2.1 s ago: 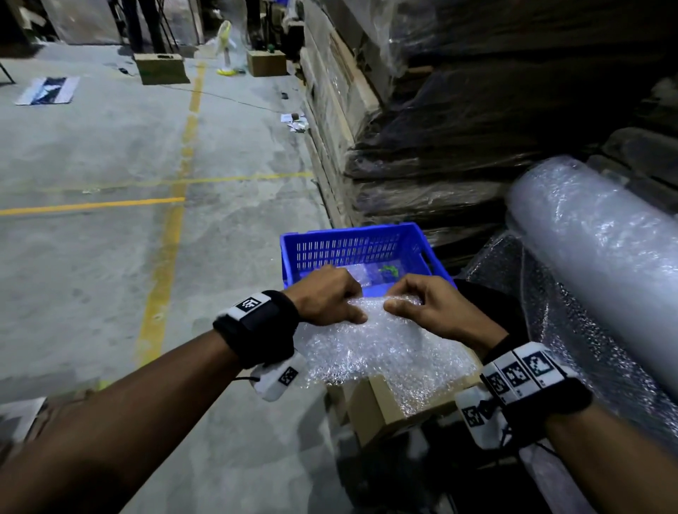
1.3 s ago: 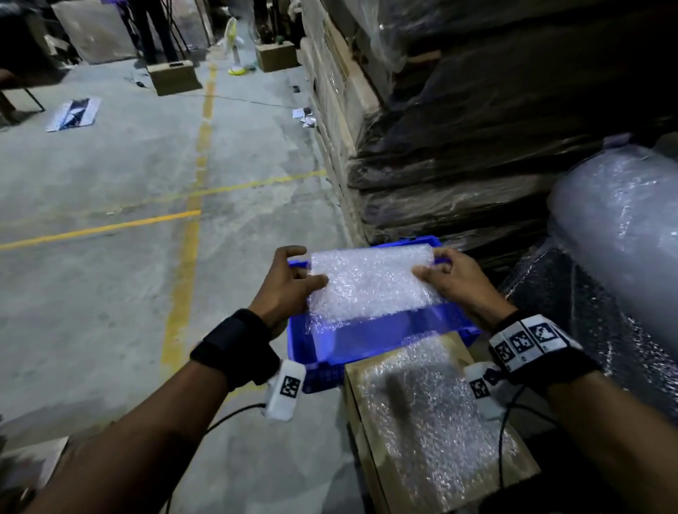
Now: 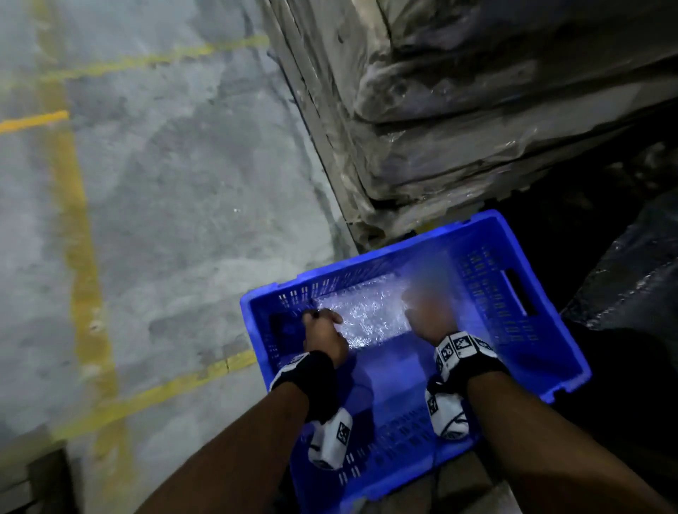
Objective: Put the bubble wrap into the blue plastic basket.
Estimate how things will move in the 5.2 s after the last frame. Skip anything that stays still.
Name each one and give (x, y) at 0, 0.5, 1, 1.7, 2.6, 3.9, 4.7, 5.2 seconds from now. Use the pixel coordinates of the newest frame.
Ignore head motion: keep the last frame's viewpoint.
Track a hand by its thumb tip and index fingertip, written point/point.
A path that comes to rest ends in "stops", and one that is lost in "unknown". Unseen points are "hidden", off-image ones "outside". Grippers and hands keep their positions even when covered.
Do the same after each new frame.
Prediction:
left hand: (328, 339)/(340, 326) (334, 326)/(340, 317) (333, 331)/(337, 315) (352, 315)/(361, 297) (353, 306)/(361, 295) (351, 318)/(366, 303) (349, 318)/(367, 304) (355, 325)/(370, 307)
right hand: (413, 315)/(404, 302) (406, 298)/(395, 289) (383, 312)/(369, 289) (396, 305)/(369, 284) (384, 298)/(368, 285) (392, 310)/(370, 285) (395, 303)/(378, 278) (395, 301)/(380, 281)

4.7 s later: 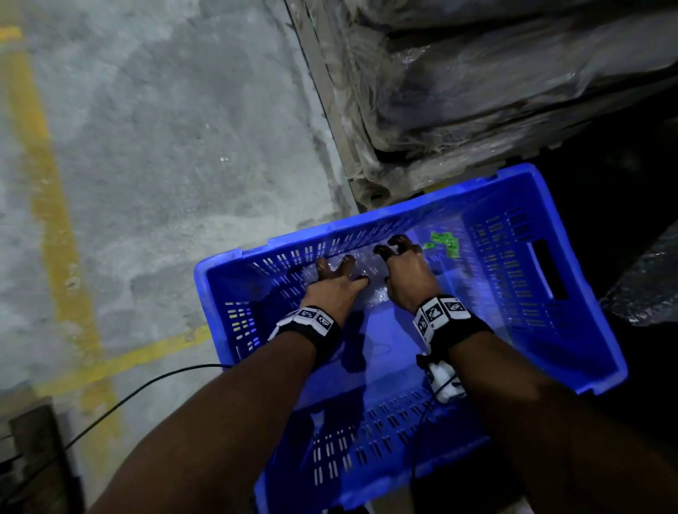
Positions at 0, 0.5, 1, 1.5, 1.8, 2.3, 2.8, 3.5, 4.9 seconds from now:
clear bubble wrap sheet: hidden hidden (526, 503) (526, 503) (526, 503) (510, 483) (491, 462) (450, 448) (463, 467)
left hand: (342, 296)/(363, 279) (349, 304)/(367, 283) (355, 305)/(370, 281) (403, 370)/(422, 321) outside/(541, 500) outside outside outside outside
right hand: (397, 279)/(378, 248) (397, 278)/(381, 252) (431, 267)/(428, 258) (552, 388)/(551, 365) outside outside outside outside outside

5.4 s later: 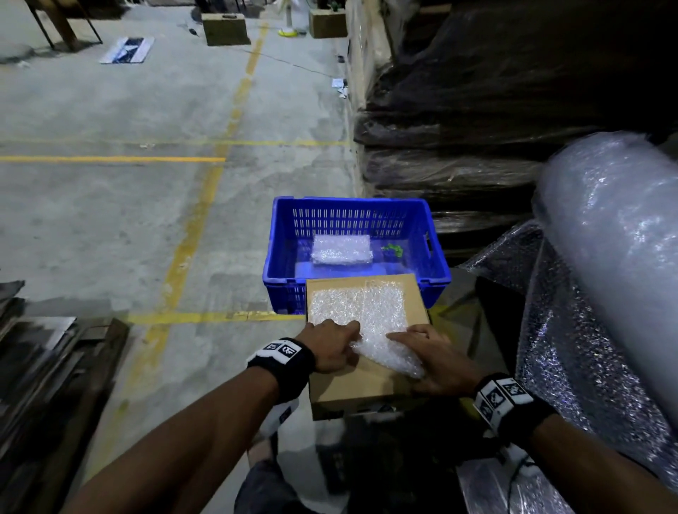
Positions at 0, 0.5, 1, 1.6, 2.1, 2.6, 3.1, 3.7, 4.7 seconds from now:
left hand: (354, 353)/(355, 336) (343, 325)/(340, 308) (330, 315)/(317, 316) (346, 315)/(342, 279) (373, 362)/(371, 313) (352, 332)/(356, 312) (342, 325)/(349, 304) (330, 324)/(342, 309) (329, 322)/(347, 309)
right hand: (403, 387)/(387, 335) (393, 337)/(399, 342) (400, 309)/(410, 326) (393, 304)/(403, 316) (400, 302)/(412, 304) (374, 324)/(373, 294) (378, 328)/(371, 300) (389, 331)/(380, 300) (386, 332)/(381, 302)

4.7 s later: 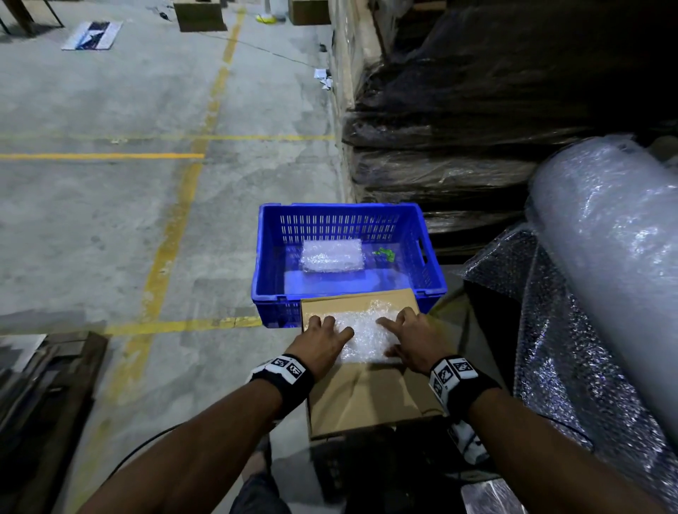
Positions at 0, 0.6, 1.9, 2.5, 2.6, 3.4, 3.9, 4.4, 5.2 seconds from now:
clear bubble wrap sheet: (363, 335) (368, 328) (335, 252) (329, 245) stops
left hand: (325, 343)/(343, 328) (332, 346)/(333, 330) (309, 252)/(313, 248) (324, 254)/(325, 246) (324, 249)/(325, 243) (316, 247)/(326, 238) stops
right hand: (384, 350)/(378, 318) (395, 352)/(390, 325) (357, 250)/(364, 245) (352, 244)/(355, 236) (349, 245)/(354, 240) (345, 249)/(334, 236) (345, 248)/(335, 235) (342, 244)/(334, 234) (351, 239)/(346, 233)

